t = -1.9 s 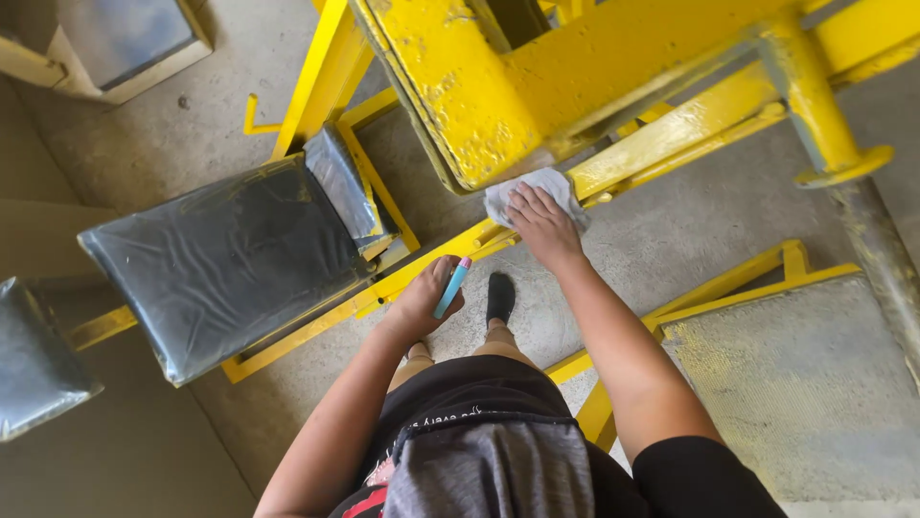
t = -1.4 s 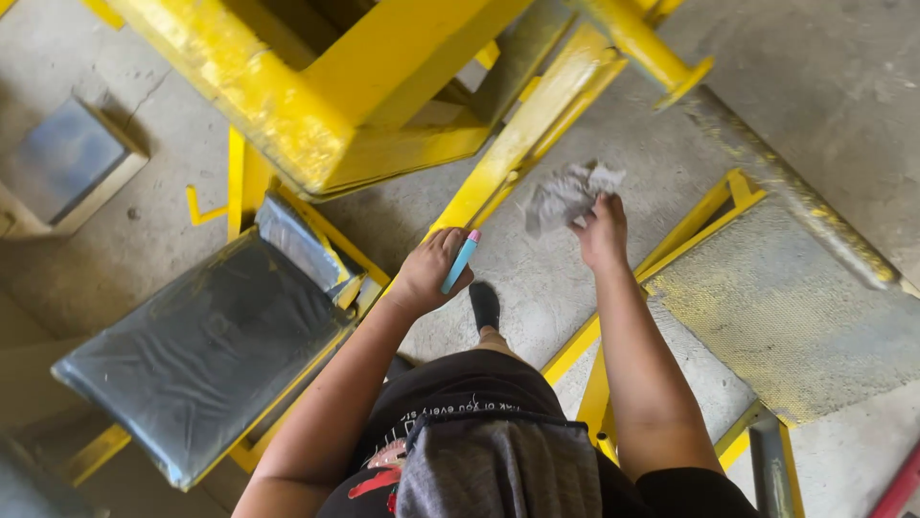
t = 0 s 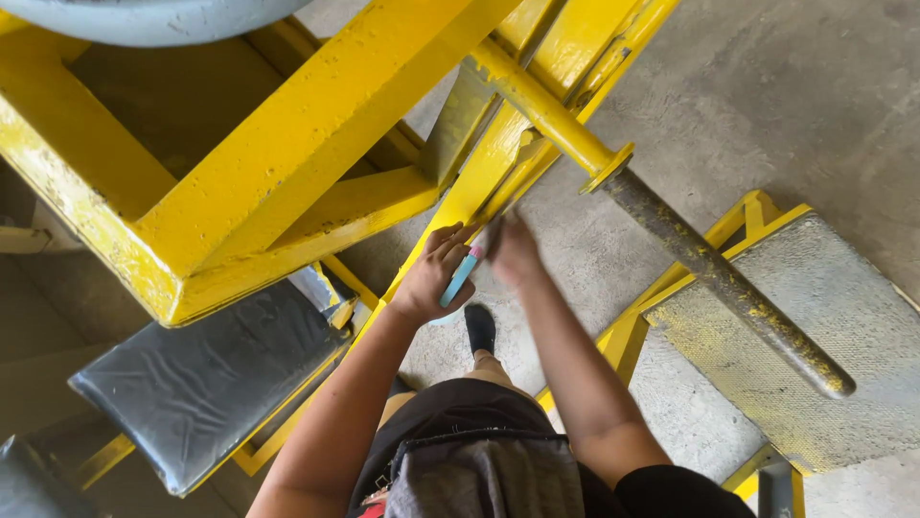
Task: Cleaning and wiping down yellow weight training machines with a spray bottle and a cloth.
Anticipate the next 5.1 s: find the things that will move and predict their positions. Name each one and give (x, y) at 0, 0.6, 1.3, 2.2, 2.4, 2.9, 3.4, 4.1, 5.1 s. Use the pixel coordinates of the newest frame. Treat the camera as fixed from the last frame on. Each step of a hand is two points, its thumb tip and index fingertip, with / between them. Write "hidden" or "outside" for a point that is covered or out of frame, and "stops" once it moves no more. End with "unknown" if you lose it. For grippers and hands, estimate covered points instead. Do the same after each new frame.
spray bottle with blue head and pink nozzle: (457, 283) (457, 284) (375, 341) (258, 380) (279, 377) (296, 431) (312, 431) (283, 417) (304, 387)
light grey cleaning cloth: (489, 235) (465, 271) (440, 308) (359, 373) (372, 357) (347, 299) (378, 310) (376, 318) (364, 347)
left hand: (466, 286)/(473, 251) (468, 287)/(477, 251) (389, 341)/(385, 306) (280, 392)/(238, 360) (301, 384)/(265, 351) (309, 427)/(275, 413) (320, 431)/(296, 416) (291, 412)/(264, 406) (311, 386)/(289, 377)
right hand: (491, 216)/(479, 204) (476, 223)/(453, 227) (460, 310)/(438, 305) (334, 346)/(327, 343) (353, 336)/(352, 338) (378, 338)/(349, 320) (395, 337)/(381, 332) (394, 320)/(373, 318) (360, 339)/(367, 342)

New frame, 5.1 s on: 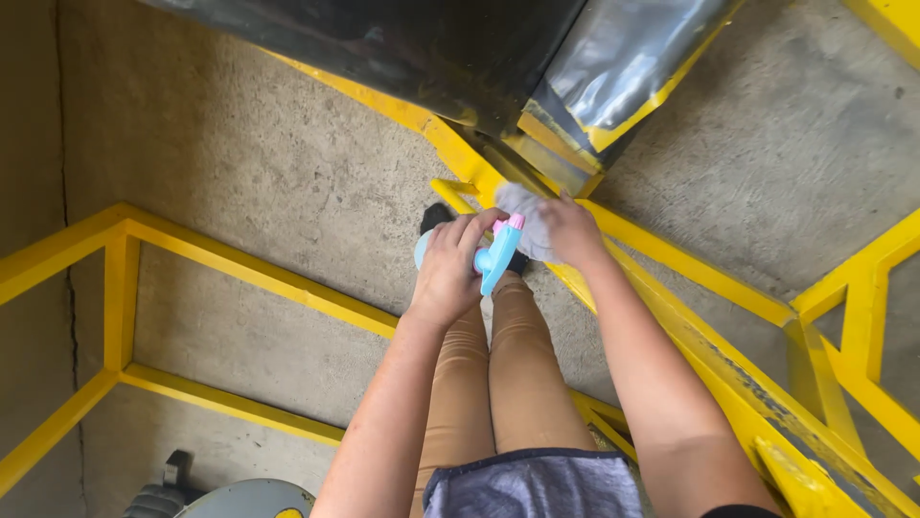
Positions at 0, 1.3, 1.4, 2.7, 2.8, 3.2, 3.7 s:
spray bottle with blue head and pink nozzle: (492, 256) (496, 190) (495, 188) (470, 263) (464, 272) (346, 302) (321, 234)
light grey cleaning cloth: (526, 220) (626, 30) (637, 8) (550, 219) (535, 221) (441, 251) (493, 154)
left hand: (492, 260)/(500, 213) (517, 200)/(520, 172) (515, 199)/(517, 168) (487, 253)/(488, 217) (477, 272)/(479, 232) (417, 309)/(408, 265) (343, 229)/(314, 177)

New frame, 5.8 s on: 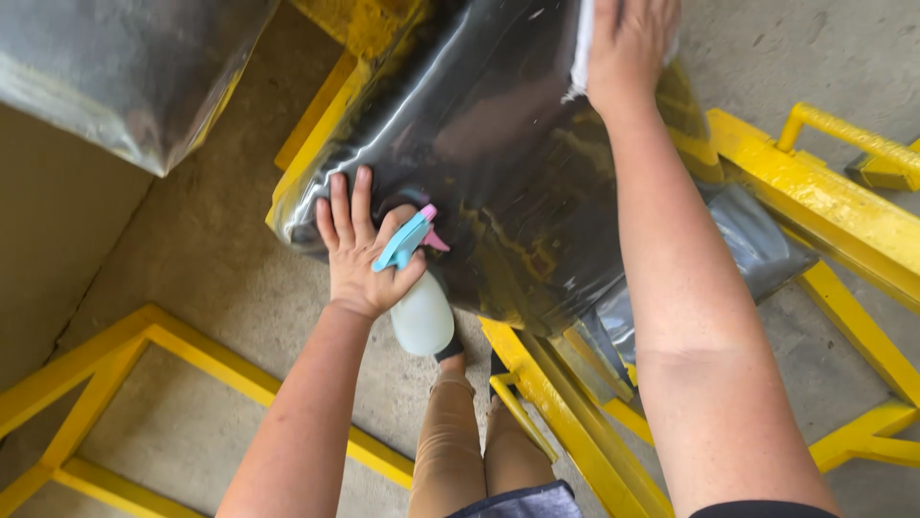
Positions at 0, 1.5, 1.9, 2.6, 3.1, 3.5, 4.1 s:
spray bottle with blue head and pink nozzle: (417, 285) (415, 307) (327, 412) outside outside outside outside
light grey cleaning cloth: hidden (533, 302) (377, 255) (268, 233) (83, 197) outside outside
left hand: (423, 254)/(417, 213) (425, 273)/(419, 235) (347, 401)/(328, 359) outside outside outside outside

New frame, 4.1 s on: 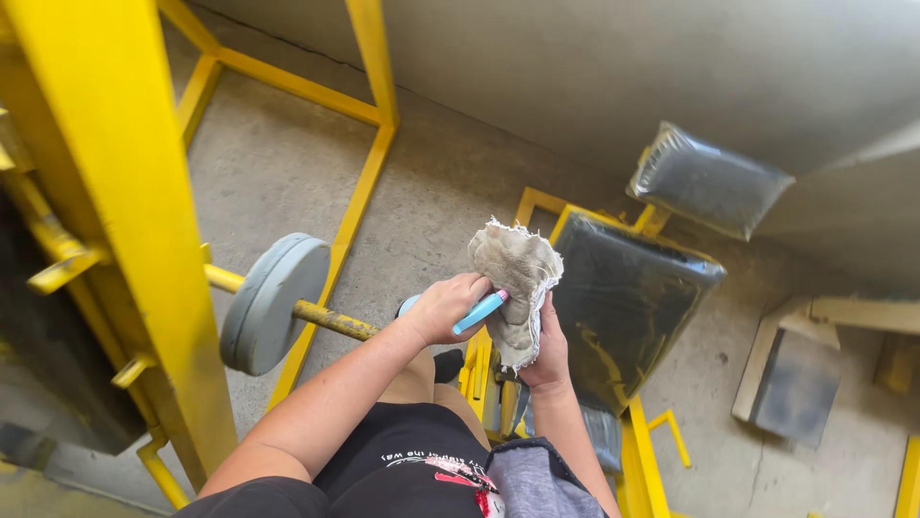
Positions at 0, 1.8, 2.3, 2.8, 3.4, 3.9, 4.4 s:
spray bottle with blue head and pink nozzle: (467, 315) (122, 100) (130, 109) (129, 107) (128, 114) outside outside
light grey cleaning cloth: (516, 285) outside outside outside outside outside outside
left hand: (483, 316)/(487, 294) (109, 28)/outside (103, 36)/outside (98, 29)/outside (105, 42)/outside outside outside
right hand: (547, 293)/(513, 275) outside outside unknown

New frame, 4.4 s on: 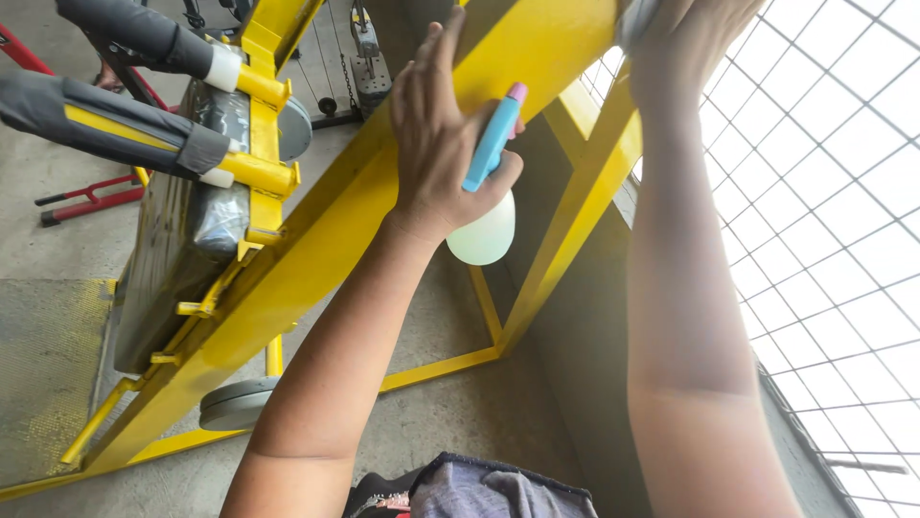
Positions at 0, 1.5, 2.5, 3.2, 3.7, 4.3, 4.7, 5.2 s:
spray bottle with blue head and pink nozzle: (486, 176) (496, 178) (484, 281) (449, 305) (539, 253) (587, 240) (584, 239) (530, 297)
light grey cleaning cloth: (640, 20) (564, 264) (610, 191) (581, 194) (617, 226) (589, 77) (588, 89) (587, 238)
left hand: (504, 142)/(507, 124) (502, 159)/(508, 118) (506, 265)/(503, 245) (468, 291)/(472, 277) (551, 246)/(553, 229) (600, 224)/(598, 203) (594, 222)/(601, 197) (546, 288)/(550, 267)
right hand: outside (536, 265)/(582, 253) (601, 193)/(603, 174) (551, 189)/(560, 156) (646, 220)/(643, 208) (604, 112)/(588, 82) (602, 92)/(572, 78) (619, 220)/(595, 204)

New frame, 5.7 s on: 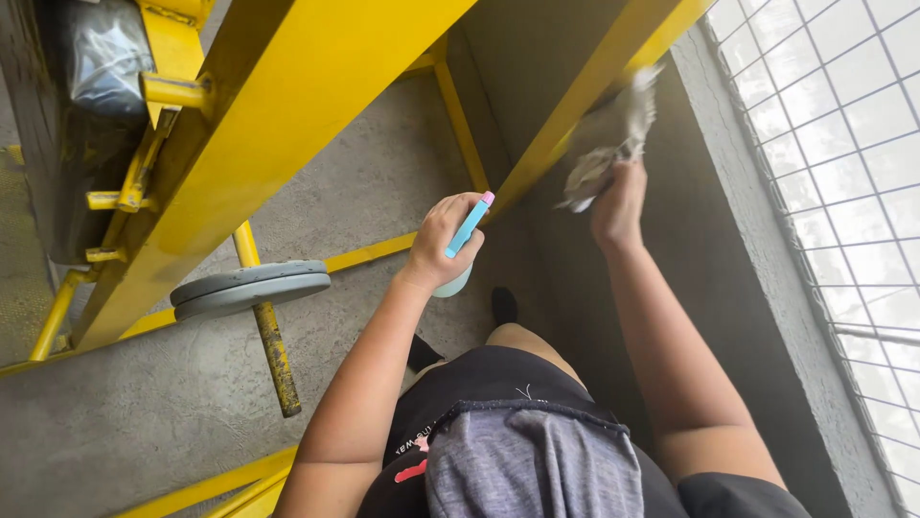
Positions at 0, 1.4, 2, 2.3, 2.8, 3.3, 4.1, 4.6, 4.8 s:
spray bottle with blue head and pink nozzle: (463, 239) (494, 264) (493, 271) (478, 277) (458, 299) (363, 372) (321, 459) (306, 450) (297, 426)
light grey cleaning cloth: (611, 140) (540, 126) (568, 97) (533, 132) (463, 231) (358, 275) (290, 364) (286, 358) (263, 339)
left hand: (475, 228)/(482, 202) (506, 250)/(497, 234) (505, 256)/(494, 242) (489, 264)/(475, 252) (464, 289)/(449, 275) (364, 362)/(343, 353) (319, 443)/(300, 441) (309, 434)/(285, 429) (300, 412)/(275, 406)
right hand: (622, 162)/(606, 135) (539, 150)/(527, 132) (561, 140)/(545, 124) (532, 162)/(521, 152) (460, 216)/(455, 217) (374, 273)/(358, 273) (321, 373)/(279, 390) (309, 365)/(289, 373) (308, 337)/(266, 356)

